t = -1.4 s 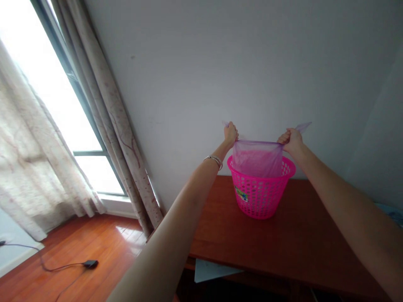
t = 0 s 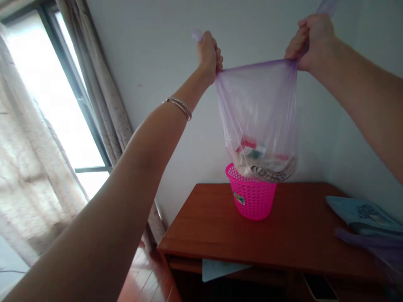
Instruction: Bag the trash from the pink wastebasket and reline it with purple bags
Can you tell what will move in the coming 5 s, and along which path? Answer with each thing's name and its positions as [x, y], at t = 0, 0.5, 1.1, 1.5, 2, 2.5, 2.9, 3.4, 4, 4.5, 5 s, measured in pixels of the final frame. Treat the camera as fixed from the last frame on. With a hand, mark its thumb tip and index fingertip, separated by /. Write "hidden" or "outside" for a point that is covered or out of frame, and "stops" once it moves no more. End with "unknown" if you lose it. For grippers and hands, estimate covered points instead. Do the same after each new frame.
filled purple trash bag: [259, 124] [272, 236] [256, 213] [255, 215] [255, 214] [254, 215] [254, 214] [255, 214] [257, 215] stops
left hand: [213, 39]/[212, 48] [217, 103]/[210, 122] [230, 143]/[225, 154] [239, 151]/[232, 162] [252, 154]/[247, 164] [258, 158]/[259, 158] [259, 165]/[257, 165] [254, 165]/[255, 161] [245, 180]/[253, 174] [251, 172]/[245, 175] [247, 165]/[245, 171]
right hand: [300, 30]/[310, 35] [308, 112]/[328, 124] [277, 155]/[288, 163] [271, 156]/[278, 164] [257, 163]/[256, 163] [252, 174]/[251, 170] [248, 159]/[250, 164] [256, 159]/[255, 164] [259, 159]/[259, 165] [261, 160]/[262, 166] [261, 163]/[264, 168]

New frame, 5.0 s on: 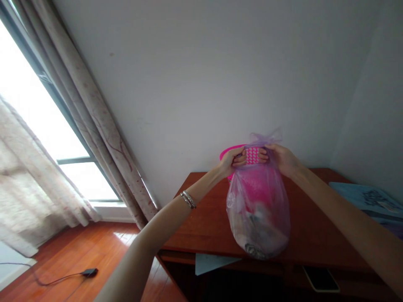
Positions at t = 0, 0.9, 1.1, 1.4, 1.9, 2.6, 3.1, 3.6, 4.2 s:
left hand: [245, 149]/[242, 157] [238, 146]/[241, 150] [236, 146]/[238, 150] [237, 151]/[239, 156] [245, 150]/[242, 160] [253, 155]/[247, 164] [252, 157]/[250, 164] [254, 161]/[246, 166] [252, 160]/[247, 165]
right hand: [263, 147]/[267, 152] [267, 155]/[264, 155] [279, 145]/[274, 150] [273, 144]/[273, 145] [259, 150]/[261, 151] [256, 152]/[266, 155] [254, 156]/[255, 158] [257, 146]/[251, 147] [259, 146]/[254, 142]

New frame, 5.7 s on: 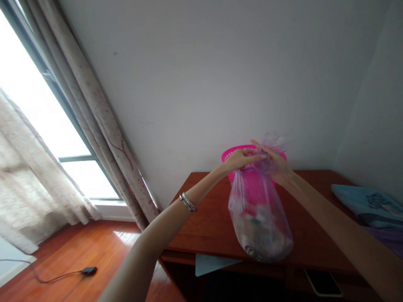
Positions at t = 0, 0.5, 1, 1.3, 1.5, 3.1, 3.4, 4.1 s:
right hand: [260, 148]/[252, 140] [261, 146]/[254, 138] [262, 146]/[255, 137] [262, 147]/[257, 137] [263, 147]/[258, 138] [265, 147]/[256, 139] [262, 146]/[255, 138] [272, 152]/[264, 148]

